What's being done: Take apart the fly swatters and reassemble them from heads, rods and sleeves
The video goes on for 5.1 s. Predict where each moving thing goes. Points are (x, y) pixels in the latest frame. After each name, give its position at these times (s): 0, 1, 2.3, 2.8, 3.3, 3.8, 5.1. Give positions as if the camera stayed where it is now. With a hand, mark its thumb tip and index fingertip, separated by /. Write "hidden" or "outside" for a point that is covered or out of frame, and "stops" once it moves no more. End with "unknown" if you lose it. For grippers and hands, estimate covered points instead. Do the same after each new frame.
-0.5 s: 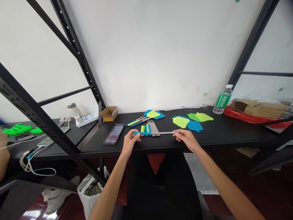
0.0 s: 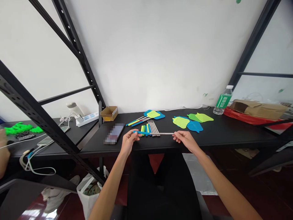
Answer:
right hand: (175, 132)/(173, 137) (175, 132)/(172, 134) (175, 132)/(175, 135) (175, 131)/(176, 138) (176, 130)/(178, 142) (176, 130)/(176, 139) (176, 130)/(178, 138)

